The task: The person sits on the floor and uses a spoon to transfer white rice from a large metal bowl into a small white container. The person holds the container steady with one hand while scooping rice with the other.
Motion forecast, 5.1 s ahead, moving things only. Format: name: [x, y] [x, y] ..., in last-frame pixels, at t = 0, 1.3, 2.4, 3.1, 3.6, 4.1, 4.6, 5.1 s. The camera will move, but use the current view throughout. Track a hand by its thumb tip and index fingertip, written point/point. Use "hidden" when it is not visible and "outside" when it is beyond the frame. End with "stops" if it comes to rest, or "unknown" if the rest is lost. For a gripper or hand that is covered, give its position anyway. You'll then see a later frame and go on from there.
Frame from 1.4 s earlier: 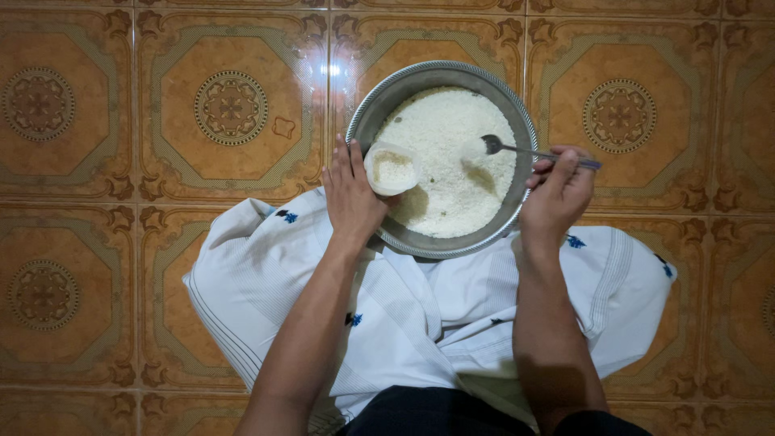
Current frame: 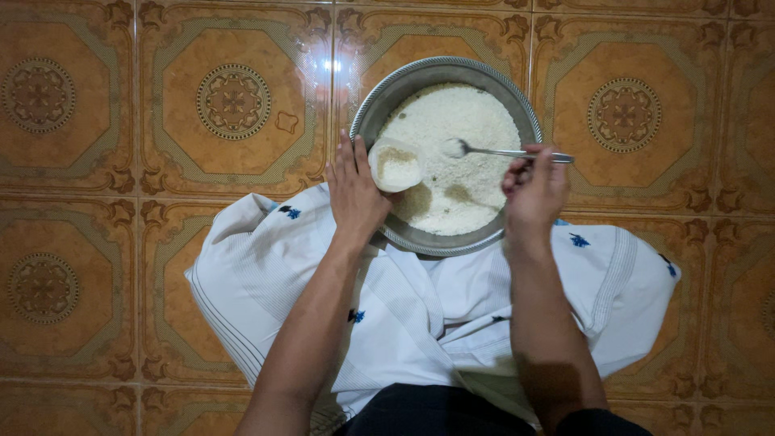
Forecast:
metal spoon: [506, 153] [483, 163] [483, 144] [436, 176] [499, 157] [544, 147] [445, 173] [458, 167]
right hand: [550, 151]/[529, 153] [492, 157]/[484, 161] [501, 149]/[488, 142] [460, 173]/[445, 173] [542, 158]/[518, 159] [577, 159]/[558, 151] [464, 176]/[452, 172] [492, 164]/[477, 164]

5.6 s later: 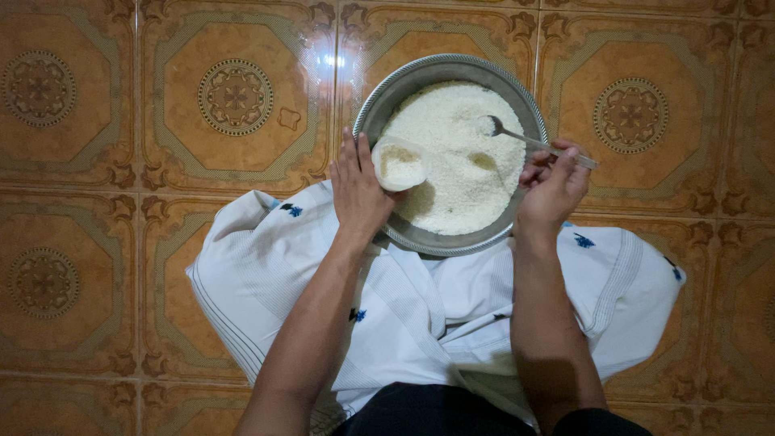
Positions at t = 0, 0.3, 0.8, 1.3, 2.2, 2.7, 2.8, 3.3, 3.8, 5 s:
metal spoon: [539, 144] [551, 140] [453, 173] [445, 172] [528, 152] [557, 149] [530, 152] [435, 168] [470, 158] [453, 171]
right hand: [576, 150]/[556, 145] [584, 151]/[566, 143] [475, 175]/[462, 171] [476, 167]/[459, 166] [572, 151]/[548, 152] [590, 155]/[570, 154] [564, 161]/[541, 158] [458, 165]/[443, 164] [511, 154]/[495, 153] [476, 171]/[463, 169]

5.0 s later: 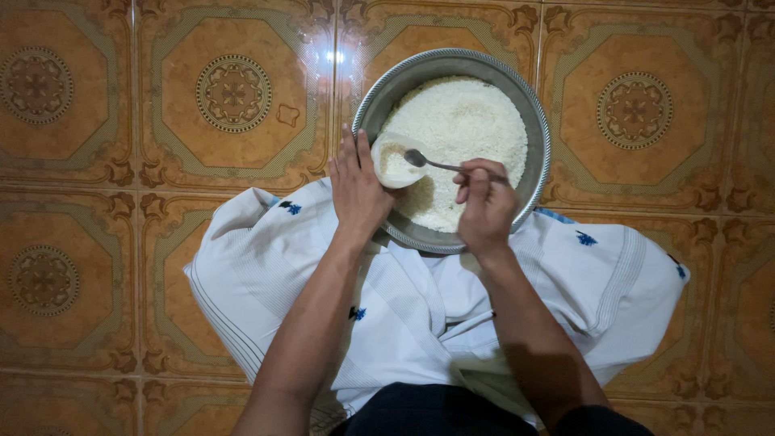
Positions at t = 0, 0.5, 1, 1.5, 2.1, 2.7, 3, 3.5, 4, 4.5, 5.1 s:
metal spoon: [454, 168] [445, 163] [523, 144] [555, 135] [439, 168] [482, 153] [539, 145] [544, 146] [438, 171] [468, 159] [542, 140]
right hand: [477, 169]/[464, 167] [480, 157]/[462, 156] [564, 150]/[542, 148] [586, 149]/[567, 141] [459, 170]/[445, 167] [525, 152]/[507, 153] [586, 147]/[560, 146] [579, 151]/[561, 149] [458, 171]/[447, 166] [507, 156]/[491, 156] [574, 148]/[556, 144]

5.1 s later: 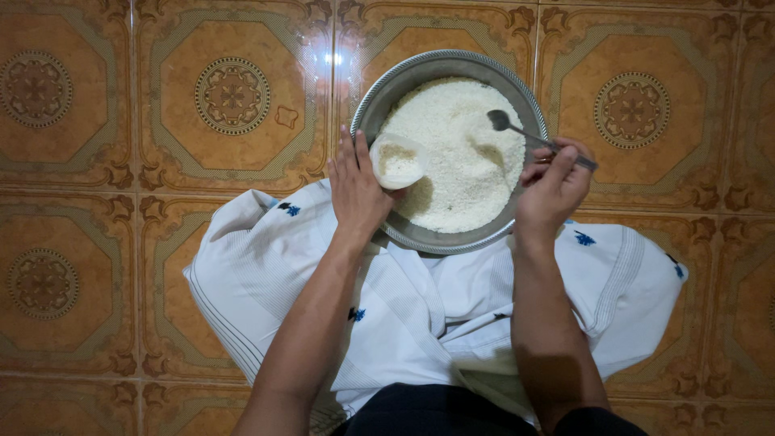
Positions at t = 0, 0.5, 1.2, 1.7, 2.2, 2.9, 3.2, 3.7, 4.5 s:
metal spoon: [540, 140] [450, 170] [461, 161] [546, 149] [504, 156] [437, 165] [481, 156] [558, 146] [431, 170]
right hand: [572, 148]/[554, 144] [474, 172]/[461, 168] [498, 156]/[481, 157] [588, 144]/[563, 147] [543, 158]/[526, 154] [469, 162]/[452, 161] [524, 151]/[505, 152] [597, 145]/[573, 148] [453, 167]/[439, 165]

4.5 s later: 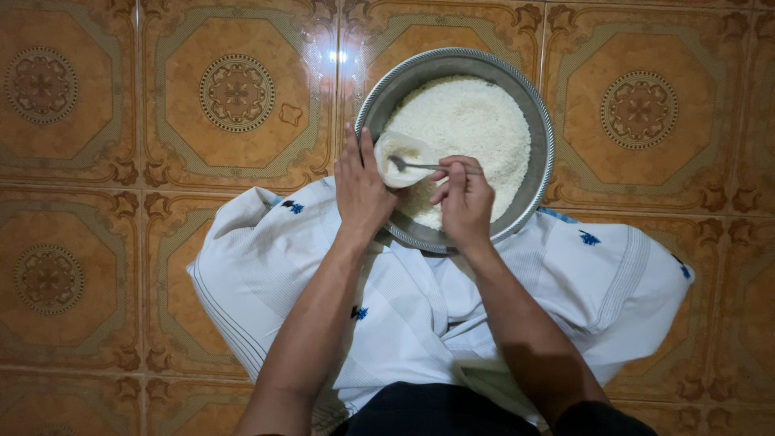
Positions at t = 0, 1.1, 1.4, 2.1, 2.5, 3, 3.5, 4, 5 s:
metal spoon: [435, 167] [547, 132] [470, 162] [459, 160] [528, 143] [524, 142] [428, 166] [490, 151] [443, 167]
right hand: [457, 164]/[442, 162] [572, 148]/[557, 136] [500, 166]/[484, 162] [497, 156]/[479, 155] [569, 146]/[548, 144] [557, 159]/[541, 149] [452, 168]/[437, 166] [530, 150]/[511, 150] [465, 168]/[453, 164]

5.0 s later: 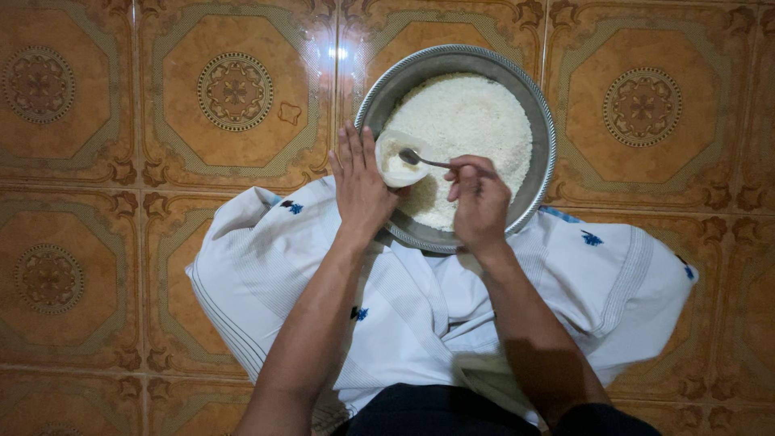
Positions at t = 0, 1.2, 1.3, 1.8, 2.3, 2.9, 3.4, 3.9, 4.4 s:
metal spoon: [443, 165] [552, 134] [556, 133] [446, 165] [452, 161] [549, 144] [485, 158] [444, 169] [495, 151]
right hand: [465, 166]/[453, 162] [589, 139]/[568, 138] [587, 142]/[569, 137] [470, 164]/[456, 162] [490, 152]/[469, 154] [584, 140]/[562, 140] [517, 160]/[499, 158] [468, 161]/[452, 165] [538, 147]/[518, 148]

